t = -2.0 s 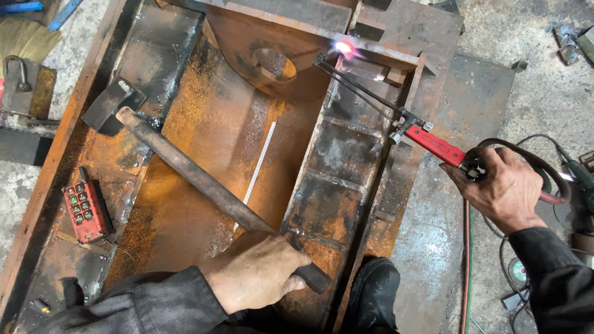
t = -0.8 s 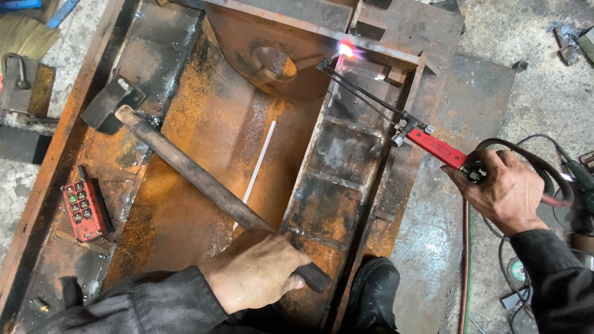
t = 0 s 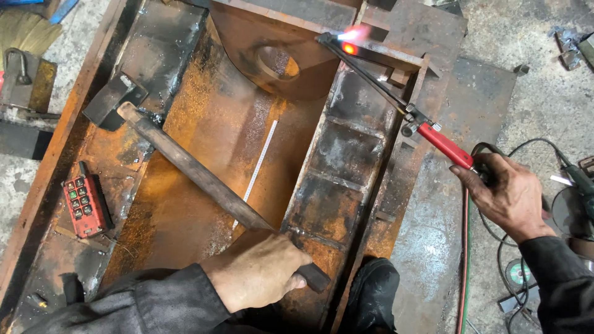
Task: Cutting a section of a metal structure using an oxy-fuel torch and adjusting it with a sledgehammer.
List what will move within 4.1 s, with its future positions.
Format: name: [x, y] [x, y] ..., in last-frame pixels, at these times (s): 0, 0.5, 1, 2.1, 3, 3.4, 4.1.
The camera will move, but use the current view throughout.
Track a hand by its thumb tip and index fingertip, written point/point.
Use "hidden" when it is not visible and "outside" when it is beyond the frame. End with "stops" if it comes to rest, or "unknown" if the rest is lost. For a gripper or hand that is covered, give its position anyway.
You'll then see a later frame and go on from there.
red-handled oxy-fuel cutting torch: [427, 132] [439, 116] [440, 115] [446, 118] [452, 125] [453, 125] [446, 116]
right hand: [455, 172]/[477, 160] [465, 159]/[472, 162] [464, 157]/[468, 164] [472, 160]/[474, 169] [477, 168]/[480, 181] [479, 168]/[482, 178] [471, 159]/[471, 169]

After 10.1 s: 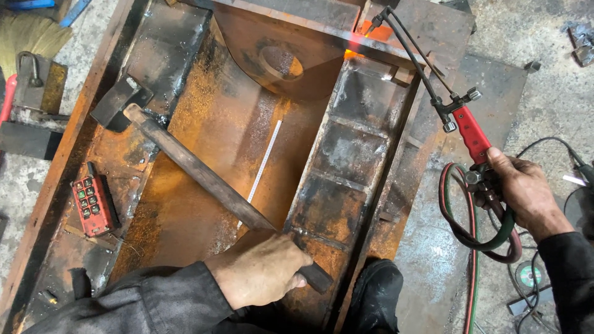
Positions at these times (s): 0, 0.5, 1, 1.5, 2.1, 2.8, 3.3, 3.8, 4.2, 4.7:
red-handled oxy-fuel cutting torch: [462, 116] [460, 119] [457, 116] [423, 134] [412, 144] stops
right hand: [491, 151]/[481, 169] [489, 153]/[477, 171] [485, 153]/[476, 171] [457, 174]/[467, 170] [438, 181]/[463, 170] stops

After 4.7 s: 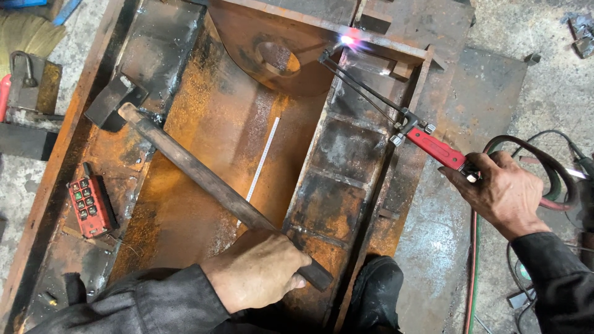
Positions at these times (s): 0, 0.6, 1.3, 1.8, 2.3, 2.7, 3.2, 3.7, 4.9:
red-handled oxy-fuel cutting torch: [419, 137] [419, 138] [419, 138] [419, 137] [419, 138] [419, 138] [420, 139] [423, 140] [431, 139]
right hand: [447, 178]/[470, 165] [447, 177]/[470, 166] [447, 176]/[470, 163] [447, 176]/[468, 165] [448, 176]/[469, 165] [446, 176]/[469, 165] [447, 177]/[472, 166] [449, 178]/[475, 167] [458, 179]/[484, 169]

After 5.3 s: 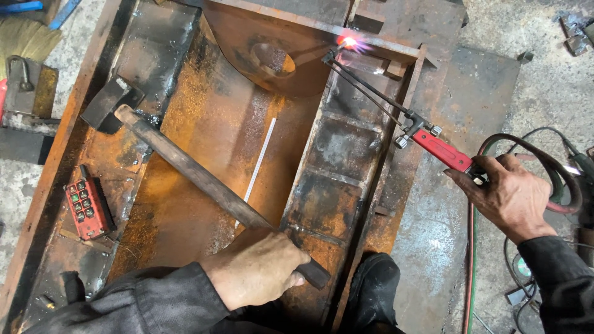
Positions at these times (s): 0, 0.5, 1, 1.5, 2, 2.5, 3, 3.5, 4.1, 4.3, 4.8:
red-handled oxy-fuel cutting torch: [424, 138] [425, 138] [421, 139] [413, 137] stops
right hand: [451, 178]/[478, 165] [453, 180]/[479, 165] [449, 178]/[474, 165] [442, 175]/[466, 163] stops

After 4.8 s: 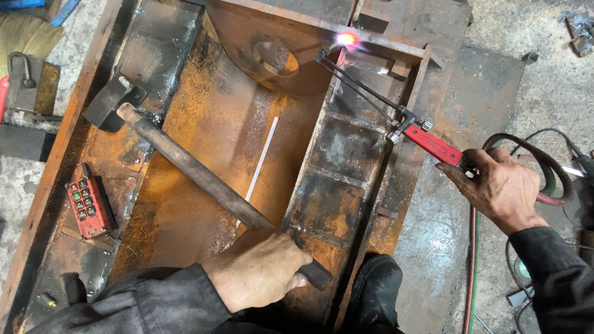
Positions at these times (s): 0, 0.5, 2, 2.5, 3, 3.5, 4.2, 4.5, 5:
red-handled oxy-fuel cutting torch: [416, 135] [417, 134] [417, 134] [418, 133] [418, 134] [420, 135] [424, 136] [435, 117] [446, 107]
right hand: [443, 173]/[467, 162] [444, 172]/[468, 161] [445, 173]/[469, 162] [445, 172]/[469, 162] [446, 173]/[469, 161] [447, 173]/[470, 162] [452, 176]/[472, 166] [458, 160]/[470, 162] [468, 150]/[468, 167]

